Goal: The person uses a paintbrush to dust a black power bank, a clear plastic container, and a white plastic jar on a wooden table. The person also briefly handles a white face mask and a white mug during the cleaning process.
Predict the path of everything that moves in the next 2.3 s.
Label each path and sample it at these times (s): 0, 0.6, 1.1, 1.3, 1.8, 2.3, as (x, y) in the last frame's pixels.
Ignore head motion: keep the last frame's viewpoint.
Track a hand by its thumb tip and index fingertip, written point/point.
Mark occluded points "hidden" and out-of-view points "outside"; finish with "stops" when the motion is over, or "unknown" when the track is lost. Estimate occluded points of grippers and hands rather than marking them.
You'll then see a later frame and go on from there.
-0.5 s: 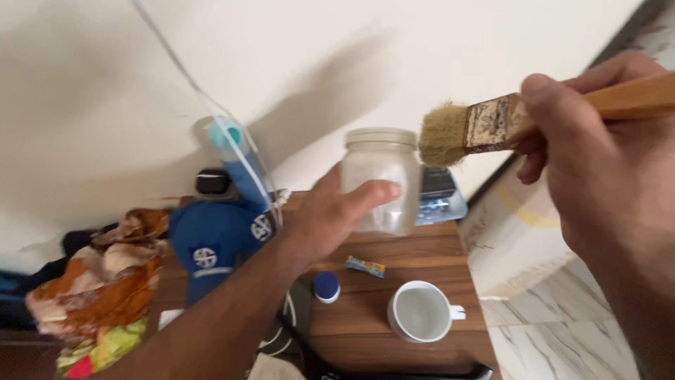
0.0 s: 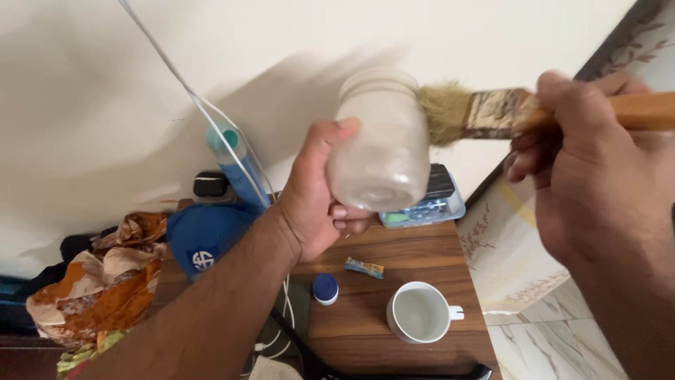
clear plastic jar: (379, 142) (365, 148) (378, 160) (377, 169) (409, 192) (415, 207)
wooden-handled paintbrush: (538, 113) (532, 143) (535, 129) (524, 129) (524, 114) (538, 124)
left hand: (346, 120)/(387, 163) (320, 128)/(379, 161) (351, 131)/(388, 155) (366, 148)/(387, 167) (416, 209)/(395, 182) (392, 260)/(393, 170)
right hand: (559, 88)/(573, 99) (539, 100)/(556, 126) (546, 94)/(553, 111) (531, 101)/(540, 122) (529, 75)/(542, 94) (521, 100)/(524, 120)

